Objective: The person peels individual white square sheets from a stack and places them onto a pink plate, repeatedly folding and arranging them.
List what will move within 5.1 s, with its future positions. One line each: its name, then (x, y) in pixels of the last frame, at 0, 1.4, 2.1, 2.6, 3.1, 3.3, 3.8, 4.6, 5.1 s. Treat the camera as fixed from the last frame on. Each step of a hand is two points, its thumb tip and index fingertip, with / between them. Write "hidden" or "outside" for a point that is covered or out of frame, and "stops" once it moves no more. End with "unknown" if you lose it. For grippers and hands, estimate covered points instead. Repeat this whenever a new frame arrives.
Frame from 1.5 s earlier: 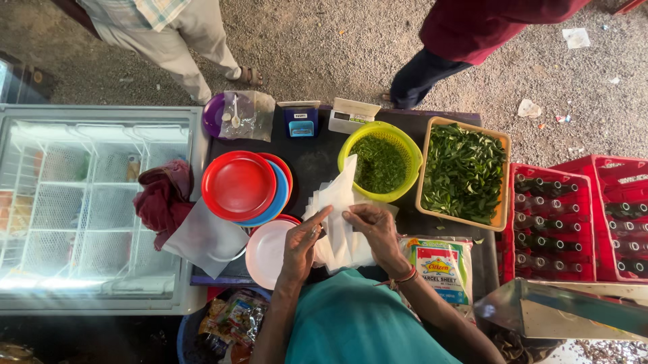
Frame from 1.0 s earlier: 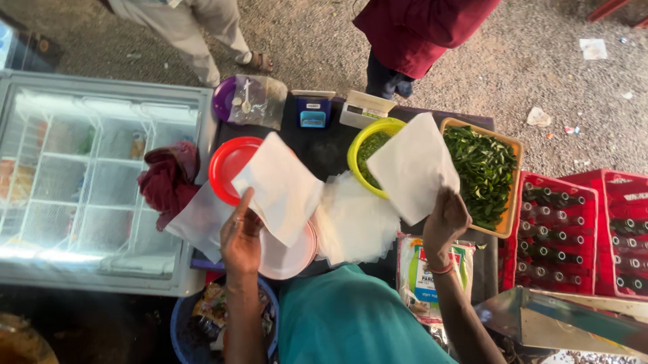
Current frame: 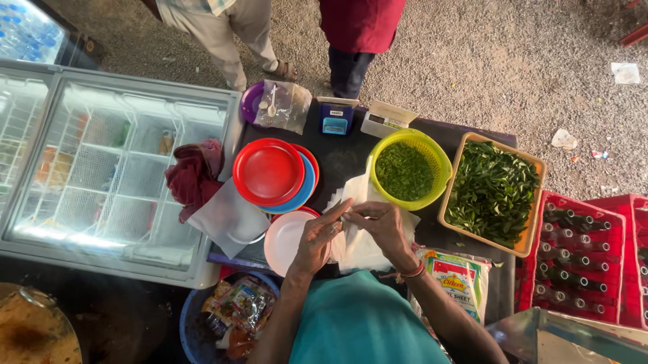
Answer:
thin bunch of white sheets: (353, 202) (336, 189) (353, 195) (309, 190) (302, 193) (323, 182) (345, 195) (296, 196) (317, 193)
white square sheet: hidden hidden hidden (379, 193) (363, 225) hidden hidden hidden hidden
white square sheet: hidden hidden hidden hidden hidden hidden hidden (418, 195) (366, 221)
left hand: (339, 228)/(348, 201) (316, 217)/(324, 191) (329, 231)/(339, 208) (274, 213)/(281, 187) (265, 215)/(277, 185) (300, 215)/(317, 187) (327, 226)/(339, 198) (246, 215)/(260, 192) (295, 218)/(307, 194)
right hand: (349, 217)/(348, 213) (343, 218)/(344, 207) (343, 215)/(347, 215) (406, 197)/(399, 194) (348, 256)/(349, 248) (341, 230)/(343, 214) (349, 211)/(347, 209) (454, 202)/(442, 204) (339, 253)/(341, 235)

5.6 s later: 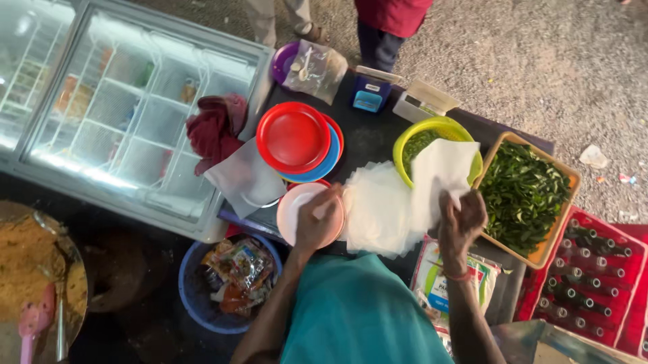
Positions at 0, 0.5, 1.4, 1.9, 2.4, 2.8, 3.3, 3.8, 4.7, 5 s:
thick stack of white sheets: hidden hidden hidden hidden hidden hidden (450, 328) (477, 300) (444, 271) (440, 248)
loose translucent sheet: (245, 179) (239, 186) (392, 208) hidden hidden hidden hidden hidden hidden hidden
parcel sheet packet: (456, 283) (456, 283) (456, 283) (437, 281) (449, 297) (459, 294) (463, 293) (461, 306) stops
left hand: (337, 206)/(338, 189) (235, 199)/(226, 196) (396, 261)/(395, 244) (415, 340)/(429, 317) (428, 339)/(446, 324) (433, 330)/(443, 318) (414, 306)/(437, 299) (441, 323)/(455, 293) (436, 243)/(431, 236) (405, 219)/(380, 190)
right hand: (443, 193)/(451, 200) (344, 252)/(349, 229) (427, 242)/(443, 232) (445, 343)/(446, 347) (421, 324)/(431, 305) (429, 320)/(436, 304) (467, 362)/(457, 342) (501, 319)/(499, 299) (487, 282)/(486, 284) (468, 256)/(464, 258)

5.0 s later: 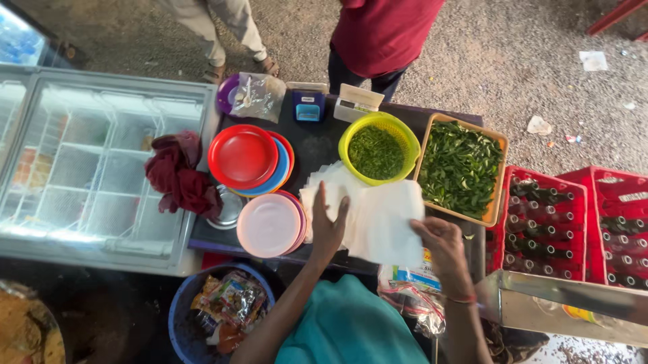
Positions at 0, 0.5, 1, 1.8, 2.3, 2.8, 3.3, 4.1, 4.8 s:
thick stack of white sheets: (387, 222) (345, 200) (342, 231) (297, 238) (205, 239) (290, 213) (272, 215) (253, 218) (282, 213)
white square sheet: hidden hidden hidden hidden hidden hidden (319, 219) (331, 207) hidden
left hand: (347, 201)/(322, 180) (309, 215)/(327, 207) (307, 238)/(326, 233) (282, 230)/(269, 238) (164, 245)/(187, 236) (261, 220)/(272, 218) (247, 216)/(265, 208) (221, 227)/(234, 218) (258, 219)/(276, 214)
right hand: (412, 224)/(409, 227) (320, 229)/(328, 226) (335, 262)/(338, 259) (294, 255)/(302, 244) (348, 229)/(347, 226) (287, 246)/(285, 227) (319, 213)/(316, 212) (314, 224)/(316, 212) (283, 244)/(282, 239)

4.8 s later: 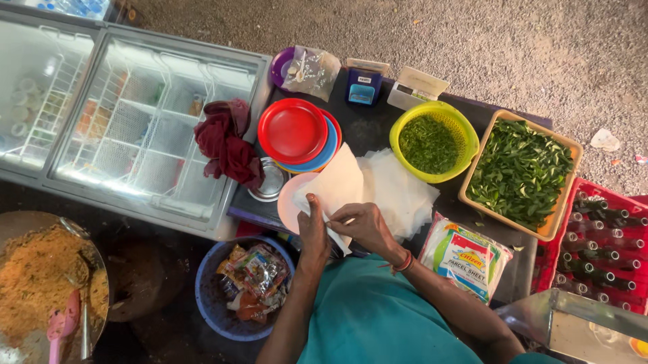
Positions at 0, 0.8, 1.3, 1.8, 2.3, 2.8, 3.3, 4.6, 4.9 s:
thick stack of white sheets: (332, 194) (336, 196) (290, 197) (302, 197) (346, 195) (271, 196) (320, 192) (280, 190) (297, 193)
white square sheet: hidden hidden (442, 159) (384, 190) hidden hidden hidden hidden hidden
white square sheet: hidden hidden hidden hidden hidden (456, 142) (387, 195) hidden hidden
white square sheet: hidden hidden hidden hidden hidden hidden hidden (424, 160) (399, 178)
left hand: (308, 196)/(323, 195) (312, 195)/(328, 193) (257, 198)/(269, 193) (271, 204)/(284, 202) (338, 220)/(330, 197) (239, 204)/(258, 194) (295, 196)/(308, 194) (243, 194)/(264, 187) (259, 196)/(277, 190)
right hand: (331, 224)/(330, 220) (347, 210)/(351, 211) (458, 172)/(460, 158) (355, 223)/(359, 196) (342, 213)/(346, 214) (459, 184)/(458, 166) (362, 203)/(363, 187) (431, 176)/(438, 178) (403, 194)/(404, 187)

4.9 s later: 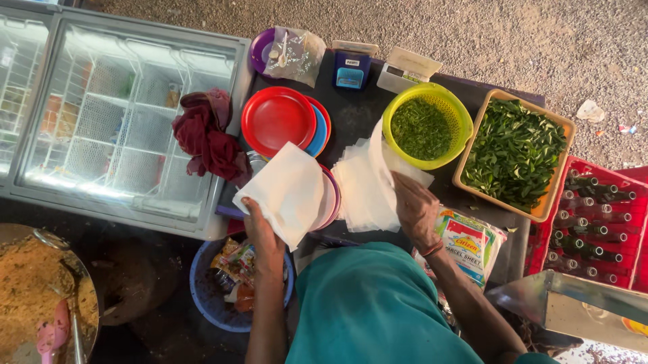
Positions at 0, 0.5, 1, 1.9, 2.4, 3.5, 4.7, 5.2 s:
thick stack of white sheets: (285, 193) (323, 225) (353, 232) (271, 230) (296, 233) (284, 199) (334, 192) (333, 197)
white square sheet: hidden (372, 200) (358, 183) (427, 147) (377, 179) hidden hidden hidden
left hand: (245, 201)/(264, 191) (281, 201)/(302, 204) (311, 207)/(341, 209) (222, 219)/(252, 203) (254, 218)/(275, 199) (235, 208)/(258, 191) (316, 192)/(334, 181) (300, 187)/(324, 174)
right hand: (395, 188)/(395, 181) (372, 190)/(378, 189) (368, 190)/(378, 189) (450, 149)/(456, 154) (358, 216)/(365, 199) (377, 202)/(365, 188) (335, 204)/(336, 199) (346, 198)/(345, 191)

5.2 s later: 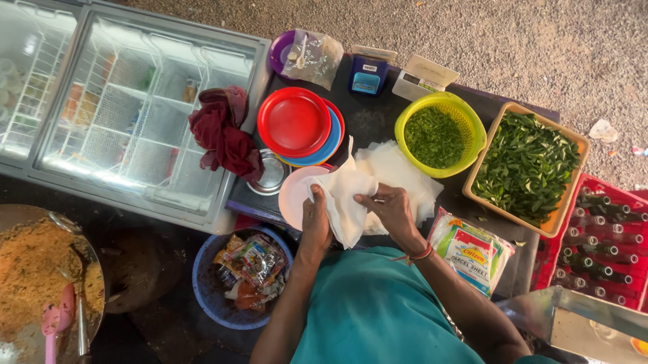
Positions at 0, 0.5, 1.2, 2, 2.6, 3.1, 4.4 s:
thick stack of white sheets: (344, 198) (352, 199) (277, 183) (322, 183) (299, 186) (340, 185) (324, 194)
white square sheet: hidden hidden hidden (376, 177) (386, 193) hidden hidden
left hand: (313, 186)/(337, 175) (355, 194)/(348, 196) (252, 184)/(252, 177) (300, 178)/(303, 174) (275, 185)/(278, 176) (324, 184)/(331, 194) (305, 184)/(316, 184)
right hand: (357, 200)/(357, 193) (353, 207)/(366, 199) (386, 206)/(373, 187) (405, 171)/(407, 169) (359, 217)/(367, 207) (339, 199)/(339, 193) (349, 196)/(349, 183)

